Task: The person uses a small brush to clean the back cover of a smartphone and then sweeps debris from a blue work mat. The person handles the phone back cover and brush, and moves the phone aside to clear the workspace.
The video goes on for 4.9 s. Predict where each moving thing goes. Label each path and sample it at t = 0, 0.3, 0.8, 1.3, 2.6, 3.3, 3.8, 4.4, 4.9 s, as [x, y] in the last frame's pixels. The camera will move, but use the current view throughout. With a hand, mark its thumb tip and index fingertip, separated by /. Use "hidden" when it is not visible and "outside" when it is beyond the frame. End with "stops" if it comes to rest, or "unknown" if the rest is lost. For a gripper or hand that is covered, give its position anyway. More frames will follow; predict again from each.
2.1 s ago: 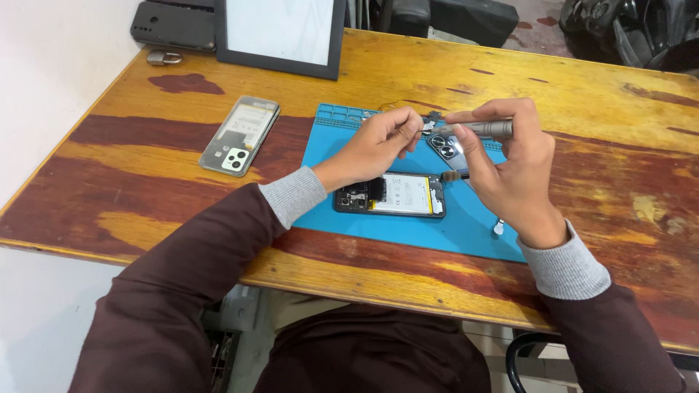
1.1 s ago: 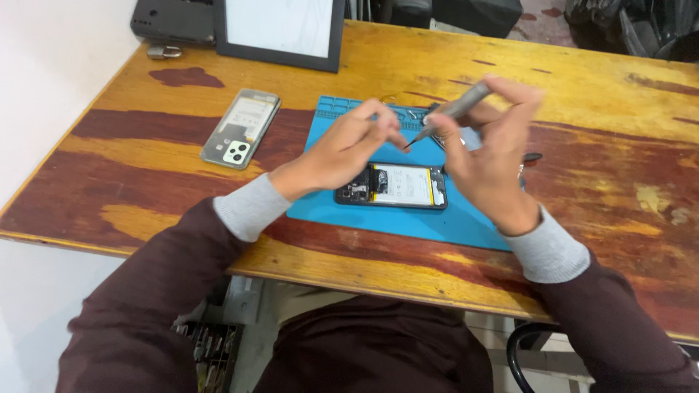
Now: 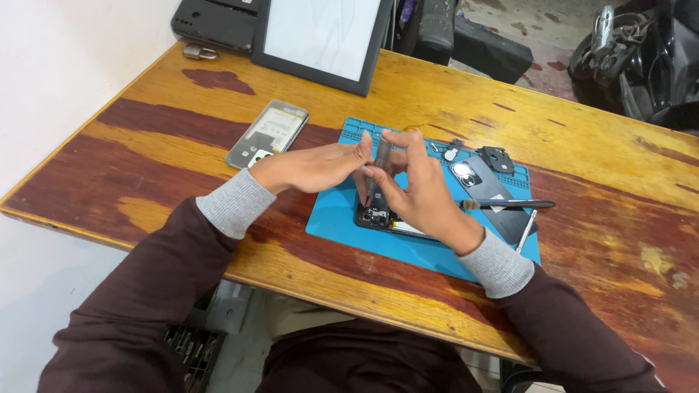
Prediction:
silver precision screwdriver: [379, 166] [397, 163] [401, 163] [408, 169] [419, 169] [407, 181] [405, 182] [535, 123] [487, 180]
opened smartphone with exposed battery: [404, 221] [404, 221] [404, 221] [404, 221] [404, 221] [404, 221] [404, 221] [419, 209] [410, 216]
left hand: [366, 139]/[383, 177] [376, 148]/[377, 200] [383, 159]/[381, 206] [381, 146]/[385, 182] [382, 191]/[370, 176] [384, 194]/[374, 171] [384, 203]/[378, 167] [395, 239]/[407, 194] [382, 241]/[400, 198]
right hand: [369, 170]/[387, 136] [387, 167]/[407, 133] [392, 170]/[411, 138] [404, 174]/[414, 146] [449, 148]/[439, 156] [418, 184]/[426, 176] [409, 171]/[423, 166] [531, 122]/[526, 112] [468, 187]/[468, 174]

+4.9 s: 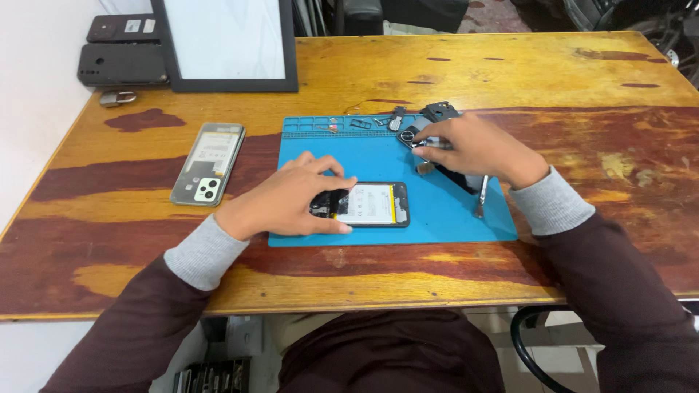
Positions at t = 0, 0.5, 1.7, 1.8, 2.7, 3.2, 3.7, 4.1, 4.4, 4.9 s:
silver precision screwdriver: [435, 142] [423, 144] [421, 127] [429, 112] [398, 129] [396, 129] [395, 130] [397, 132] [399, 136] [405, 144]
left hand: [344, 235]/[353, 187] [346, 129]/[347, 121] [372, 132]/[366, 135] [358, 124]/[356, 138] [343, 112]/[343, 133] [343, 111]/[343, 132] [343, 110]/[343, 133] [347, 115]/[348, 135] [357, 130]/[352, 143] [365, 135]/[356, 156]
right hand: [417, 154]/[416, 141] [408, 154]/[409, 144] [413, 141]/[421, 125] [415, 130]/[435, 114] [403, 134]/[399, 123] [402, 135]/[399, 126] [402, 136]/[398, 125] [402, 137]/[398, 128] [403, 137]/[402, 132] [402, 141]/[408, 137]

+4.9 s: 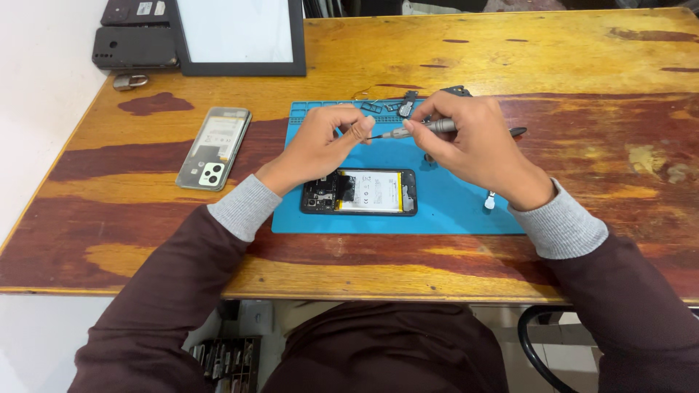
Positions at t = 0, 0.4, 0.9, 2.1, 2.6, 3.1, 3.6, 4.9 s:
silver precision screwdriver: [413, 131] [398, 131] [321, 150] [310, 158] [310, 158] [308, 159] [308, 164] hidden
left hand: [372, 123]/[364, 144] [354, 117]/[356, 139] [287, 122]/[328, 144] [285, 117]/[319, 150] [288, 118]/[312, 166] [285, 123]/[311, 162] [239, 93]/[289, 128] [263, 106]/[295, 134]
right hand: [409, 128]/[416, 125] [392, 110]/[411, 121] [309, 125]/[340, 125] [303, 141]/[312, 137] [304, 145]/[312, 138] [301, 152]/[312, 144] [300, 162]/[320, 121] [314, 164]/[316, 155]

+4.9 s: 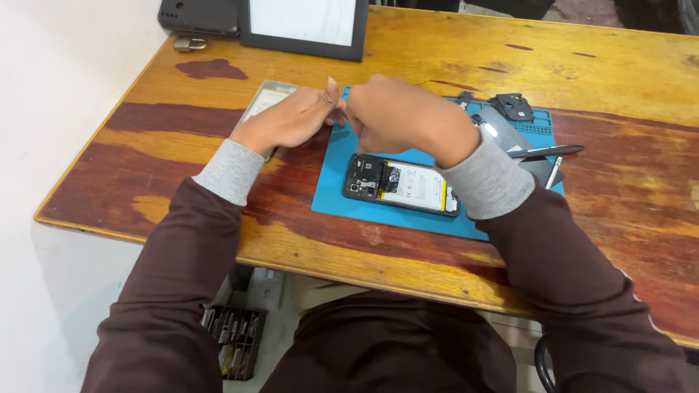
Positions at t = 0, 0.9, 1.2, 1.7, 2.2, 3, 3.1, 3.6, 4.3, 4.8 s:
silver precision screwdriver: hidden hidden hidden [347, 149] [423, 104] [579, 12] [598, 26] [568, 92] [634, 42] [615, 76]
gray phone back cover: [511, 145] [511, 145] [511, 145] [511, 145] [511, 145] [511, 145] [511, 145] [511, 145] [543, 109] [512, 99]
opened smartphone with exposed battery: [401, 186] [401, 186] [401, 186] [401, 186] [401, 186] [401, 186] [408, 187] [418, 189] [430, 195] [430, 195]
left hand: [331, 86]/[349, 119] [341, 88]/[350, 119] [343, 88]/[344, 125] [340, 92]/[348, 124] [347, 90]/[338, 125] [389, 186]/[397, 148] [394, 216]/[407, 161] [405, 216]/[414, 163] [400, 177]/[400, 157] [440, 144]/[436, 90]
right hand: [368, 151]/[371, 142] [345, 148]/[359, 122] [349, 140]/[355, 116] [373, 149]/[364, 132] [372, 144]/[369, 132] [593, 24]/[590, 27] [575, 42]/[576, 40] [494, 125]/[533, 130] [537, 94]/[573, 90] [505, 99]/[531, 106]

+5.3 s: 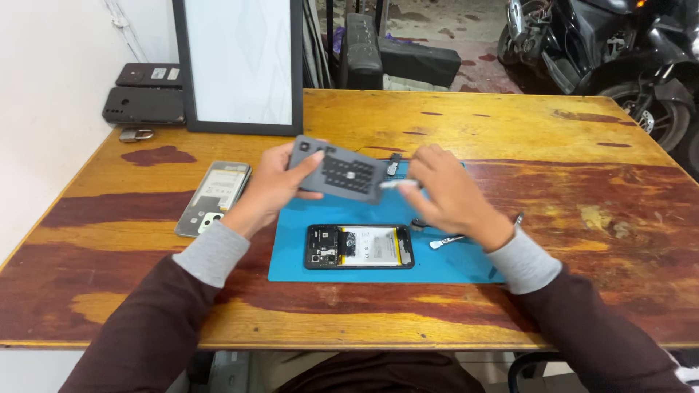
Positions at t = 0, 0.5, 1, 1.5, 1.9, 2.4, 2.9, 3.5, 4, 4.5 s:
silver precision screwdriver: [402, 184] [412, 197] [422, 182] stops
gray phone back cover: [340, 170] [325, 178] [301, 176] [322, 197] [331, 210] [328, 207] [333, 208] [324, 197] stops
black cleaning brush: [424, 224] [424, 224] [441, 172] [376, 203] [388, 221] [388, 195] [393, 186] [384, 193] [390, 213] [378, 189]
left hand: [321, 156]/[328, 147] [303, 154]/[310, 159] [298, 144]/[304, 149] [288, 140]/[339, 131] [317, 154]/[365, 168] [304, 152]/[354, 150] [325, 158]/[358, 157] [303, 147]/[348, 147] [313, 152]/[340, 166] [288, 143]/[346, 155]
right hand: [402, 191]/[418, 185] [417, 214]/[435, 200] [427, 182]/[425, 183] [392, 213]/[386, 202] [391, 221]/[410, 226] [390, 206]/[406, 211] [390, 197]/[412, 208] [398, 200]/[398, 202] [400, 218]/[411, 223] [393, 195]/[398, 192]

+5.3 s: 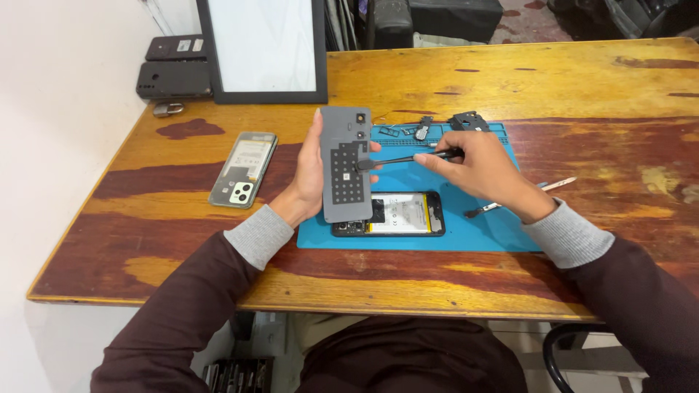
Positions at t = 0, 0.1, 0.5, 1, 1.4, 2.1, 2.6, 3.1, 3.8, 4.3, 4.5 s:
gray phone back cover: [346, 165] [346, 164] [347, 165] [359, 169] [356, 172] [356, 169] [356, 169] [358, 170] [362, 178] [347, 164] [361, 188]
black cleaning brush: [411, 159] [415, 193] [405, 172] [427, 155] [429, 138] [428, 141] [425, 146] [440, 127] [425, 142] [434, 126] [422, 140]
left hand: [317, 113]/[371, 127] [317, 112]/[370, 128] [319, 112]/[373, 130] [327, 117]/[384, 130] [326, 117]/[383, 134] [324, 115]/[380, 133] [327, 117]/[381, 135] [318, 116]/[379, 115] [316, 118]/[389, 119] [294, 111]/[376, 107] [318, 123]/[398, 149]
right hand: [422, 171]/[437, 172] [419, 190]/[435, 189] [414, 180]/[432, 182] [430, 158]/[454, 169] [438, 149]/[456, 159] [438, 149]/[461, 146] [439, 155]/[465, 150] [449, 136]/[473, 144] [440, 151]/[459, 151] [443, 139]/[463, 143] [435, 148]/[454, 149]

